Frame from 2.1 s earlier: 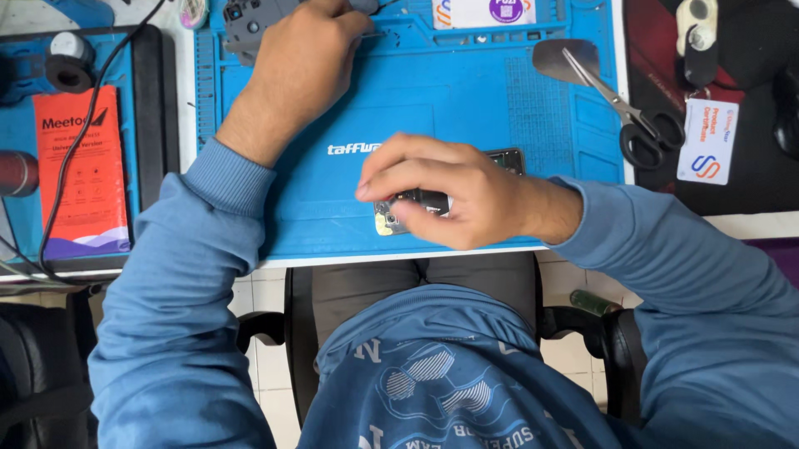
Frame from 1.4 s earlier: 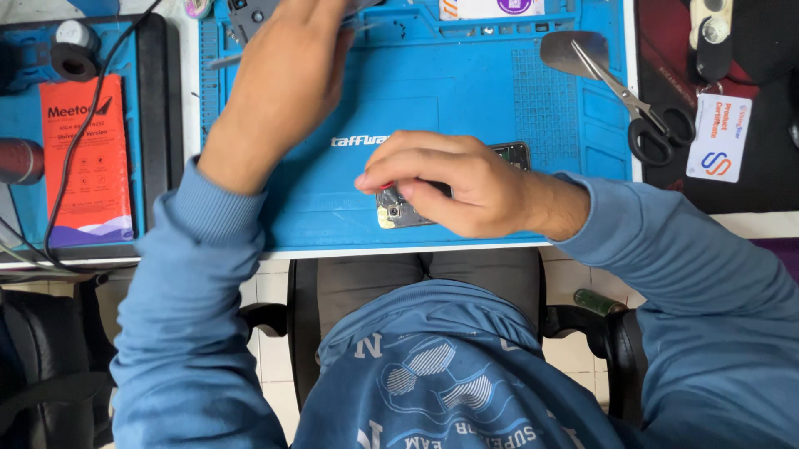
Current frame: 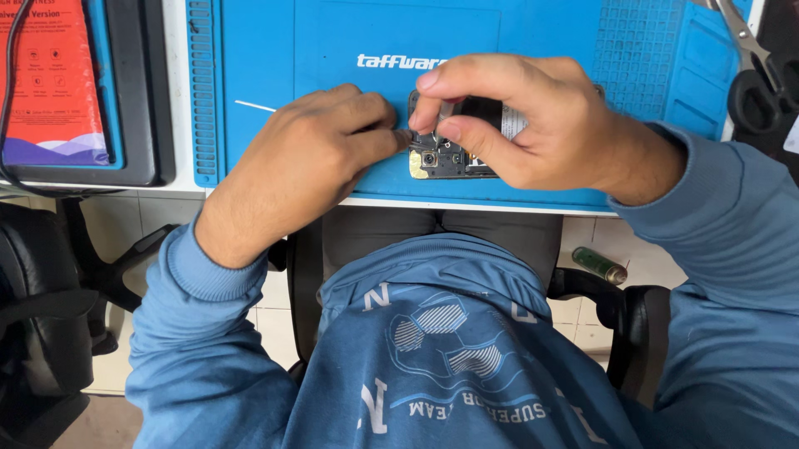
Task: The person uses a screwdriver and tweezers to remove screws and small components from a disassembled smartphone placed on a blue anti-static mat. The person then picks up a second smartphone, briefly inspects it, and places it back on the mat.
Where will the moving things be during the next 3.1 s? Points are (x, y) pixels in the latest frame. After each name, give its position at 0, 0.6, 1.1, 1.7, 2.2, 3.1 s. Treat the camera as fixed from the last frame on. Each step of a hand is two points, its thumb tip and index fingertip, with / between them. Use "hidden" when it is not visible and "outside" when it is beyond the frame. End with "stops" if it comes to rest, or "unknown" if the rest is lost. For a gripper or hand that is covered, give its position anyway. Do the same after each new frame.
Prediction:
red-capped precision screwdriver: (443, 112) (447, 111) (445, 111) (448, 106) (450, 104) (479, 50)
left hand: (380, 158)/(401, 141) (380, 162)/(401, 143) (380, 163)/(403, 141) (385, 160)/(403, 140) (385, 159)/(404, 140) (381, 140)/(405, 124)
right hand: (438, 126)/(425, 82) (442, 119)/(426, 76) (438, 122)/(421, 78) (441, 116)/(426, 67) (440, 117)/(428, 68) (486, 61)/(484, 21)

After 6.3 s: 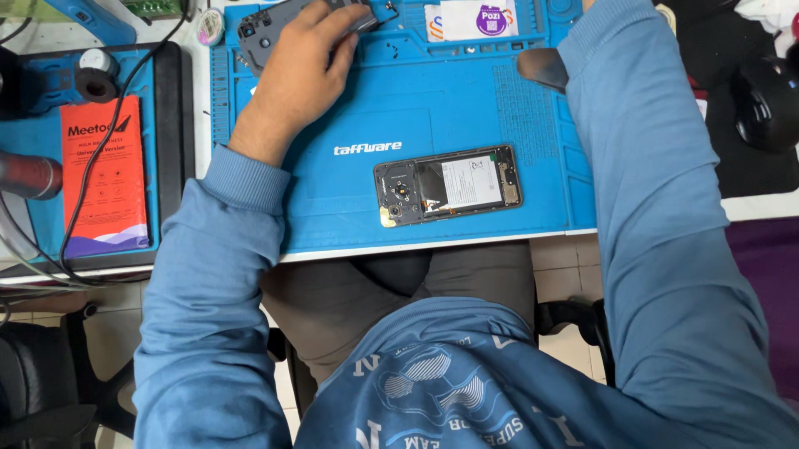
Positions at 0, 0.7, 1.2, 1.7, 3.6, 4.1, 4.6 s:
red-capped precision screwdriver: hidden (420, 61) (405, 139) (399, 162) hidden hidden hidden
metal tweezers: (318, 56) (289, 109) (265, 152) (278, 160) (326, 207) stops

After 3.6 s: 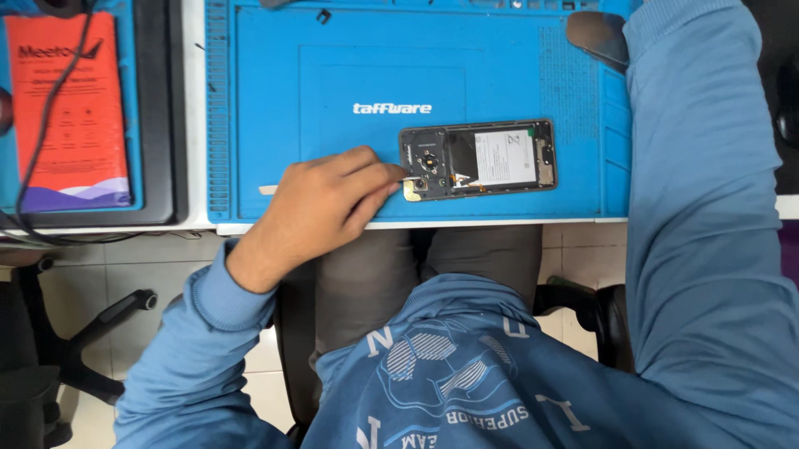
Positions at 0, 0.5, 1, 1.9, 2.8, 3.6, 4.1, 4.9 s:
red-capped precision screwdriver: hidden hidden hidden (438, 145) (427, 172) (433, 145) (443, 122) (420, 131)
left hand: (392, 188)/(397, 177) (389, 192)/(394, 182) (388, 191)/(397, 178) (377, 212)/(399, 197) (375, 216)/(388, 200) (376, 213)/(392, 198) (385, 209)/(392, 199) (381, 200)/(390, 188)

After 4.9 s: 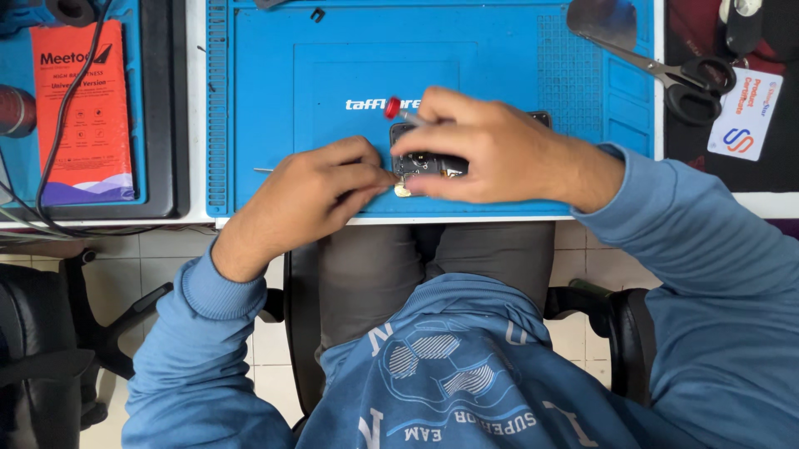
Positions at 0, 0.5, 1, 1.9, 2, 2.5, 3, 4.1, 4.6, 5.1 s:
red-capped precision screwdriver: (418, 121) (422, 130) (450, 119) (499, 100) (498, 91) (478, 47) (458, 101) (438, 153) (457, 113) (441, 177)
metal tweezers: (332, 173) (343, 167) (318, 130) (314, 139) (314, 136) (320, 142) (326, 142) (322, 145) (324, 141) (315, 176)
left hand: (380, 192)/(390, 179) (375, 174)/(383, 160) (365, 124)/(367, 105) (361, 122)/(363, 106) (363, 125)/(363, 108) (371, 129)/(372, 112) (371, 132)/(374, 116) (370, 133)/(373, 115) (373, 133)/(375, 117) (378, 179)/(380, 162)
right hand: (418, 185)/(403, 153) (409, 169)/(422, 150) outside (485, 199)/(473, 99) (483, 191)/(471, 92) (480, 67)/(454, 24) (449, 125)/(460, 43) (439, 158)/(431, 130) (449, 142)/(463, 65) (439, 172)/(433, 165)

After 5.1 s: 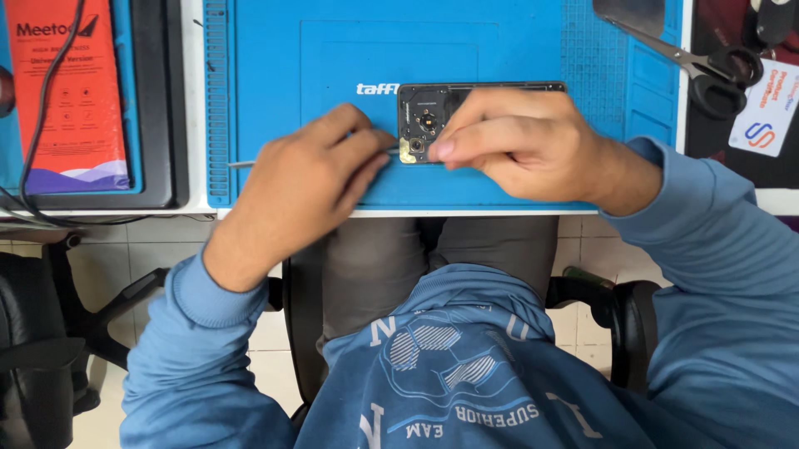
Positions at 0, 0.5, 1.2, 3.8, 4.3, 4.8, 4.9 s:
red-capped precision screwdriver: (452, 160) (469, 127) (463, 124) (530, 30) (530, 32) (515, 42) (518, 34)
metal tweezers: (317, 157) (343, 159) (340, 162) hidden hidden (398, 44) (406, 49)
left hand: (385, 161)/(386, 143) (405, 175)/(414, 157) (395, 178)/(415, 155) unknown
right hand: (449, 154)/(444, 146) (471, 126)/(460, 109) (456, 139)/(456, 106) (543, 22)/(542, 12) (516, 53)/(542, 15) (528, 34)/(519, 20) (531, 28)/(520, 15)

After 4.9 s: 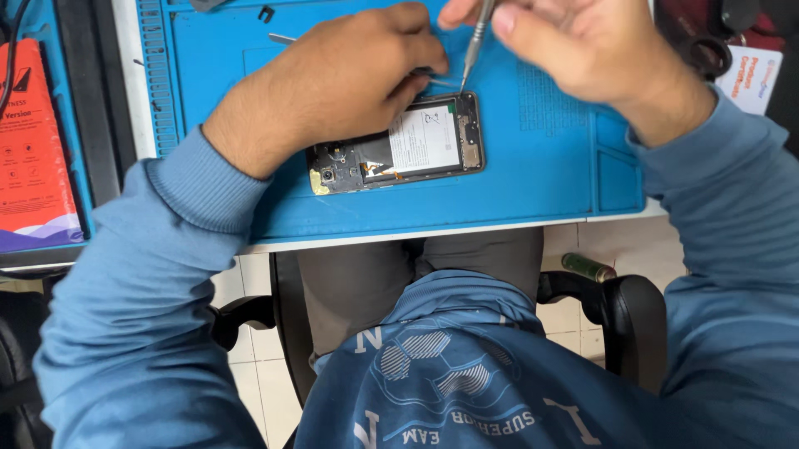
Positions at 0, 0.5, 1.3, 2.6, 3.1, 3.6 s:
red-capped precision screwdriver: (478, 35) (487, 36) (487, 28) (493, 38) (497, 32) (490, 40)
metal tweezers: (362, 60) (362, 72) (367, 73) (305, 12) (363, 61) (364, 68)
left hand: (420, 84)/(435, 69) (423, 101)/(439, 90) (424, 96)/(447, 85) (364, 2)/outside (427, 93)/(443, 78) (430, 97)/(445, 80)
right hand: (492, 26)/(477, 13) (499, 45)/(499, 19) (482, 35)/(494, 1) (496, 48)/(498, 11) (499, 38)/(497, 4) (505, 39)/(501, 19)

